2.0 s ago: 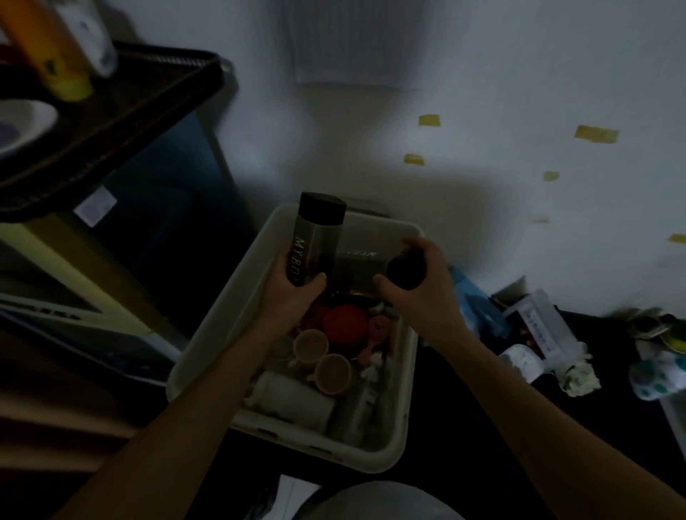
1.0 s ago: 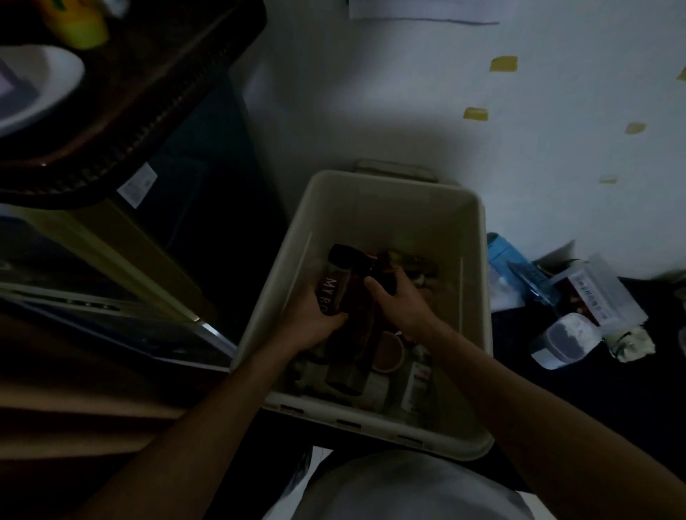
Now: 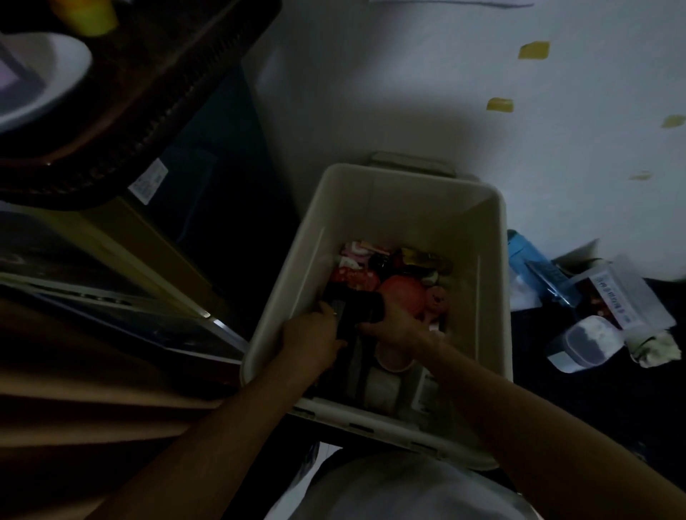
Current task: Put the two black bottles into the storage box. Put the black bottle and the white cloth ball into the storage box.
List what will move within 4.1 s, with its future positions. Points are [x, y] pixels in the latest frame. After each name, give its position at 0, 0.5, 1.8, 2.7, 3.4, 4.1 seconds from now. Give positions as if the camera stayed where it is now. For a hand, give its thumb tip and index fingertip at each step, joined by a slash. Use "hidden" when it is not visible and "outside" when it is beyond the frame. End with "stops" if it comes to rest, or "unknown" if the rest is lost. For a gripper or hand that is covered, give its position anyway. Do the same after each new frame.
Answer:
dark translucent bottle with black cap: [354, 343] [354, 343] [367, 338] stops
black bottle with white cloth bundle: [655, 346] [655, 346] [655, 346] [652, 327] [625, 321] [672, 317]
left hand: [345, 340]/[322, 296] [344, 343]/[344, 313] [599, 283]/[597, 250] outside outside outside
right hand: [360, 329]/[366, 303] [353, 343]/[352, 312] [614, 291]/[605, 267] outside [657, 344]/[670, 339] outside

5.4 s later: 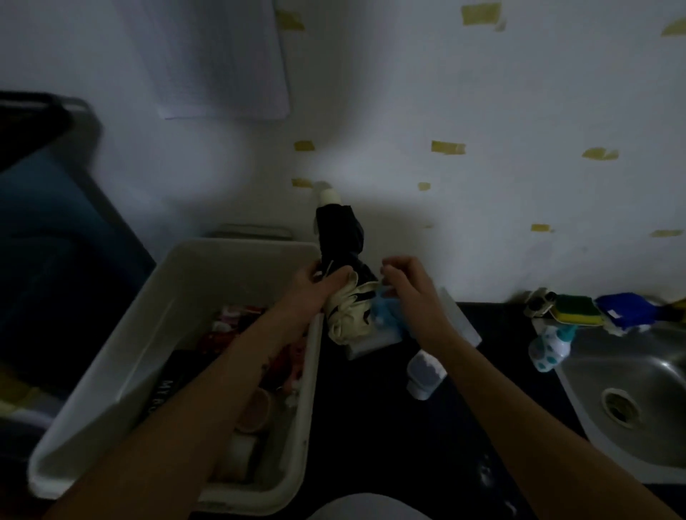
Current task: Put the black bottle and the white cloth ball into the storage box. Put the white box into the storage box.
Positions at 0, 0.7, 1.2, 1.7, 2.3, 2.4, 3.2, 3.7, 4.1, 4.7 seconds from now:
black bottle with white cloth bundle: [345, 273] [249, 347] [262, 398] [281, 417] [278, 411] [278, 411] [280, 420] stops
left hand: [351, 270]/[342, 265] [255, 350]/[261, 327] [265, 412]/[276, 378] [275, 423]/[282, 401] [273, 414]/[282, 398] [269, 414]/[277, 404] [323, 302]/[324, 283] [423, 318]/[423, 302] [451, 330]/[448, 316] [457, 317]/[459, 299]
right hand: [386, 269]/[381, 266] [233, 297]/[266, 259] [244, 352]/[272, 314] [269, 369]/[289, 334] [286, 386]/[291, 359] [287, 385]/[292, 358] [337, 306]/[335, 283] [438, 324]/[440, 307] [459, 337]/[460, 324] [494, 316]/[481, 306]

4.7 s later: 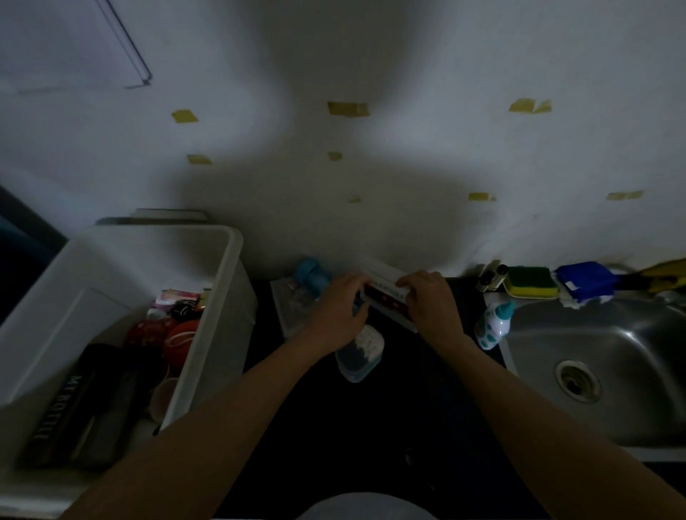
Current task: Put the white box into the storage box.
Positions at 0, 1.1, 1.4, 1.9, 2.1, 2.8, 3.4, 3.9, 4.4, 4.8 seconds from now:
white package with dark red label: [386, 295] [180, 251] [144, 275] [151, 301] [157, 303] [167, 308] [177, 307] [163, 303] [168, 306] [169, 307]
left hand: [366, 302]/[371, 281] [131, 229]/[112, 227] [74, 255]/[73, 251] [85, 288]/[87, 292] [87, 292]/[96, 295] [117, 304]/[119, 307] [127, 319]/[138, 317] [129, 323]/[140, 312] [104, 315]/[113, 310] [94, 331]/[106, 323]
right hand: [414, 298]/[401, 287] [163, 217]/[169, 207] [118, 248]/[138, 228] [124, 301]/[145, 287] [143, 296]/[173, 290] [161, 280]/[164, 291] [170, 298]/[183, 289] [154, 291]/[155, 283] [150, 325]/[163, 300] [132, 340]/[153, 314]

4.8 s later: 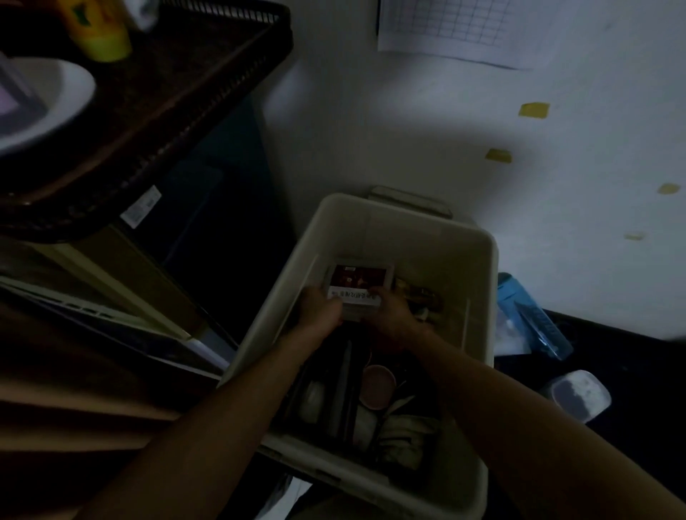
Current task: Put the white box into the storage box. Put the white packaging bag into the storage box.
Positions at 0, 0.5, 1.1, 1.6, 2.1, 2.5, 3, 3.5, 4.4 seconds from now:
white packaging bag with bright red label: [510, 336] [510, 336] [510, 336] [510, 336] [510, 336] [510, 336] [504, 322] [512, 329] [611, 330]
left hand: [334, 302]/[337, 294] [351, 327]/[362, 319] [369, 311]/[372, 302] [490, 280]/[482, 258] [576, 352]/[573, 329] [514, 375]/[518, 341] [488, 355]/[495, 333] [511, 371]/[507, 346] [614, 303]/[613, 304]
right hand: [358, 318]/[368, 295] [358, 325]/[358, 325] [376, 322]/[374, 305] [508, 284]/[507, 249] [573, 330]/[567, 311] [555, 354]/[549, 332] [534, 359]/[523, 337] [550, 357]/[537, 336] [645, 334]/[632, 321]

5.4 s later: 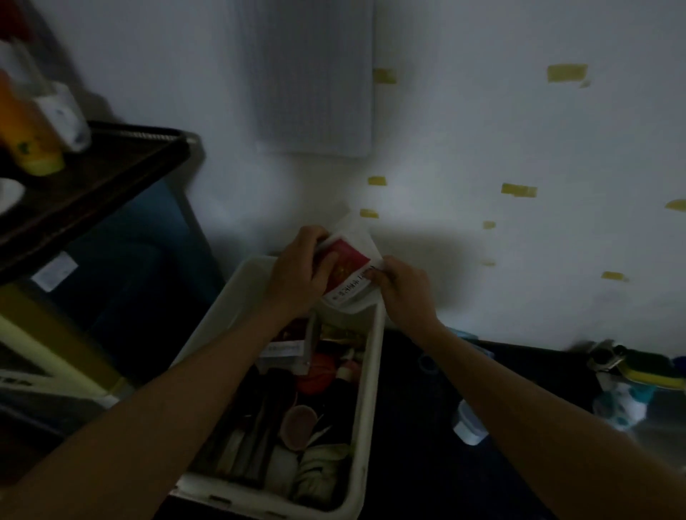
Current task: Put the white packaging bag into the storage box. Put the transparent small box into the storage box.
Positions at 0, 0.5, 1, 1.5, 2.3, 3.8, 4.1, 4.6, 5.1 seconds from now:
white packaging bag with bright red label: [347, 268] [294, 296] [291, 316] [286, 328] [281, 336] [273, 333] stops
small transparent box: [471, 423] [471, 423] [471, 423] [471, 423] [471, 423] [484, 410] [483, 408] [486, 402] [477, 341]
left hand: [336, 251]/[328, 238] [288, 283]/[288, 269] [282, 305]/[288, 285] [283, 343]/[288, 304] [291, 356]/[294, 317] [493, 413]/[481, 386] [498, 425]/[485, 409] [495, 427]/[482, 380] [486, 368]/[480, 321]
right hand: [374, 269]/[371, 273] [307, 306]/[302, 310] [297, 329]/[296, 331] [291, 349]/[306, 336] [297, 350]/[294, 336] [498, 405]/[495, 382] [495, 404]/[487, 400] [507, 398]/[498, 380] [490, 319]/[476, 319]

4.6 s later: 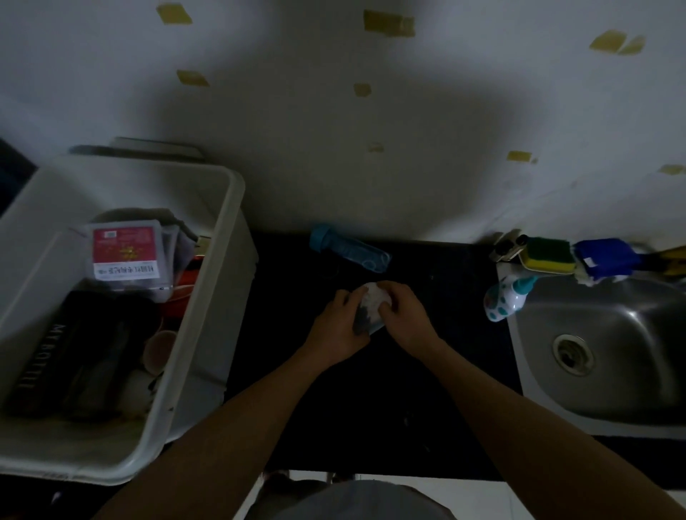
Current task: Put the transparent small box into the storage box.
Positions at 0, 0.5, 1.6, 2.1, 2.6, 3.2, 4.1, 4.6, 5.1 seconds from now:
small transparent box: [371, 308] [335, 253] [140, 217] [184, 229] [193, 233] [200, 235] stops
left hand: [369, 334]/[364, 288] [329, 286]/[329, 229] [141, 245]/[133, 197] [164, 243]/[168, 211] [184, 246]/[178, 223] [180, 257]/[189, 222] [176, 228]/[179, 175] [316, 252]/[319, 210] [342, 264]/[331, 231]
right hand: [384, 305]/[379, 286] [347, 226]/[333, 226] [167, 195]/[157, 196] [185, 224]/[207, 223] [191, 233]/[185, 231] [182, 240]/[209, 230] [184, 209]/[190, 176] [335, 238]/[342, 211] [371, 266]/[373, 255]

